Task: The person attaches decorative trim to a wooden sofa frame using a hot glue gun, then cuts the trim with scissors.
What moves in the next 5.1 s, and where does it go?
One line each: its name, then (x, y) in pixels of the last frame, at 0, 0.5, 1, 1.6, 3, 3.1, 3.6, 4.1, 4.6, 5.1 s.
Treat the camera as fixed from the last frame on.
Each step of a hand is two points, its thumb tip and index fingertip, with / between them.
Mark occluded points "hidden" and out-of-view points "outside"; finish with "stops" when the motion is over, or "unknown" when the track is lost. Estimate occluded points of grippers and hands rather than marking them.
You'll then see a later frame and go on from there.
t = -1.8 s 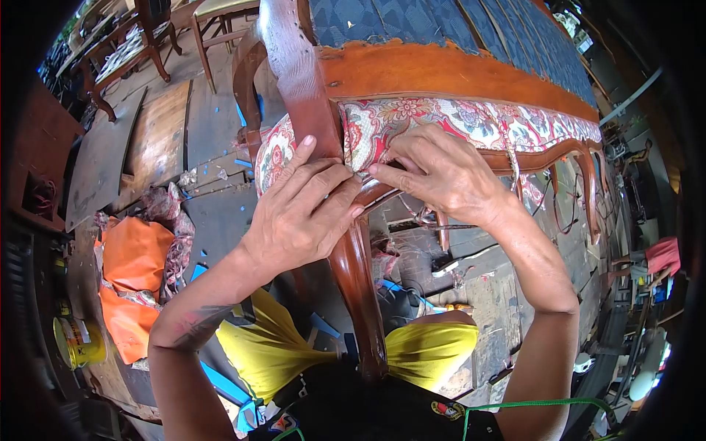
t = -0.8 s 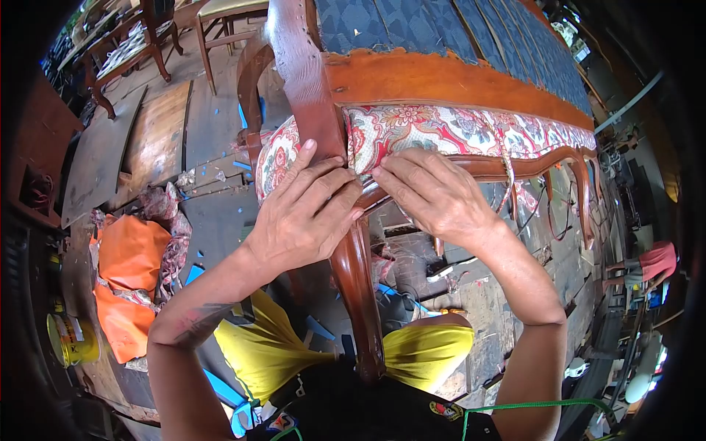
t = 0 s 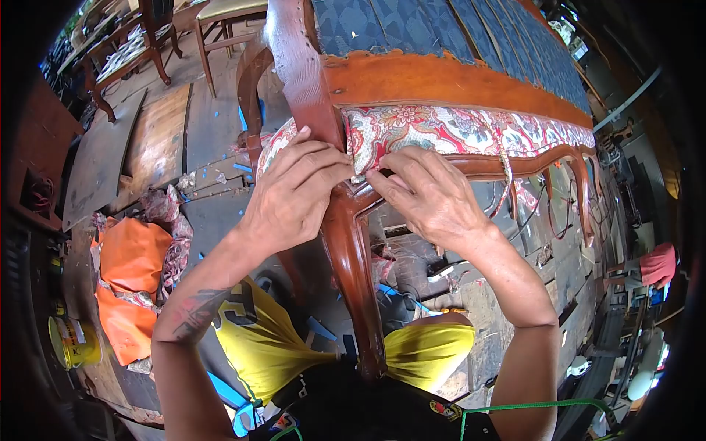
floral fabric trim cord: (505, 164) (505, 163) (505, 161) (500, 161) (489, 155) (490, 155) (499, 157) stops
left hand: (326, 183)/(346, 171) (330, 194)/(350, 179) (333, 199)/(354, 180) (341, 194)/(356, 180) (338, 202)/(349, 182) (339, 203)/(349, 181) (337, 203)/(351, 180) stops
right hand: (392, 193)/(380, 172) (394, 189)/(374, 172) (414, 190)/(387, 161) (411, 174)/(392, 159) (402, 191)/(378, 166) (401, 192)/(377, 166) (402, 200)/(380, 167) (399, 194)/(382, 167) (402, 199)/(383, 168) (402, 200)/(382, 168)

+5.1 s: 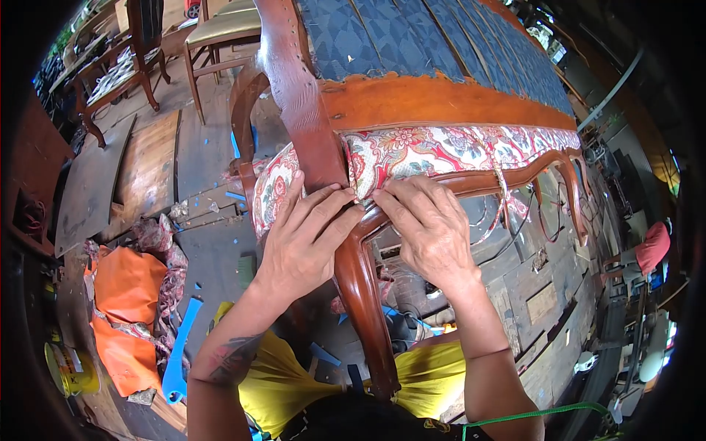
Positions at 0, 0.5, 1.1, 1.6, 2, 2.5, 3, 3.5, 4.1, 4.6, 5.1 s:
right hand: (405, 222)/(385, 192) (400, 220)/(380, 197) (399, 225)/(376, 200) (408, 216)/(390, 186) (409, 212)/(391, 189) (408, 214)/(390, 193) (408, 220)/(384, 194) (405, 221)/(382, 196) (400, 225)/(376, 199) (398, 234)/(372, 201) (391, 237)/(371, 203)

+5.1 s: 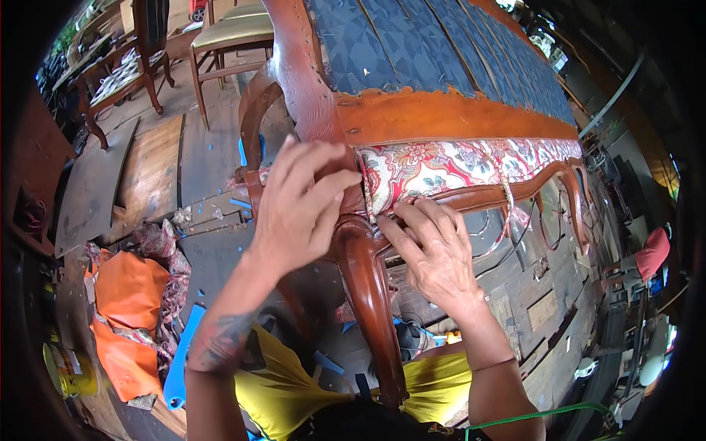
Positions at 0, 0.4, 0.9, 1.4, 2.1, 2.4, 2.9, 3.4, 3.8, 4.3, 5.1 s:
left hand: (330, 194)/(349, 175) (339, 173)/(357, 168) (334, 173)/(350, 170) (340, 167)/(352, 166) (341, 166)/(351, 167) (340, 163)/(352, 162) (305, 190)/(293, 195) (304, 216)/(302, 222) (346, 240)/(344, 237) (350, 243)/(343, 237) (348, 237)/(341, 234)

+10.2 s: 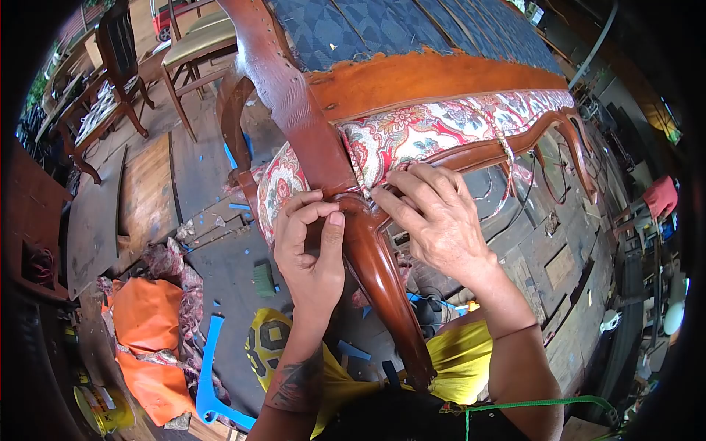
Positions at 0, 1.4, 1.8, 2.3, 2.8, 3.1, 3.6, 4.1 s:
floral fabric trim cord: (506, 148) (514, 147) (523, 152) (521, 154) (512, 144) (505, 144) (504, 144) (511, 147)
left hand: (336, 218)/(330, 208) (300, 214)/(309, 207) (288, 218)/(288, 206) (297, 217)/(298, 208) (272, 212)/(296, 206) (288, 212)/(301, 206) (330, 211)/(330, 188) (359, 219)/(365, 194)
right hand: (409, 218)/(382, 191) (406, 218)/(384, 190) (401, 220)/(393, 189) (399, 220)/(390, 191) (406, 220)/(382, 192) (405, 221)/(382, 190) (409, 223)/(381, 190) (421, 202)/(397, 151)

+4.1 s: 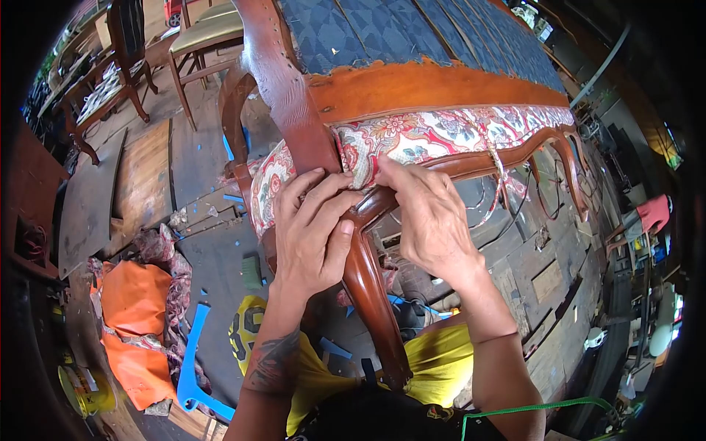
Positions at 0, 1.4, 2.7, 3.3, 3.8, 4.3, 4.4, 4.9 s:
floral fabric trim cord: (496, 160) (513, 161) (429, 159) (430, 172) (379, 81) (458, 84) (452, 87) (442, 74)
yellow hot glue gun: (467, 311) (467, 311) (467, 311) (467, 311) (467, 311) (467, 311) (468, 309) (455, 320)
left hand: (345, 218)/(352, 195) (377, 188)/(382, 182) (372, 185)/(382, 178) (370, 186)/(375, 182) (376, 188)/(377, 183) (366, 187)/(363, 171) (371, 187)/(365, 173) (382, 188)/(359, 174)
right hand: (406, 207)/(385, 157) (430, 172)/(430, 169) (357, 60)/(340, 52) (461, 185)/(462, 175) (491, 199)/(478, 179) (455, 298)/(455, 302) (457, 306)/(458, 316) (444, 322)/(454, 323)

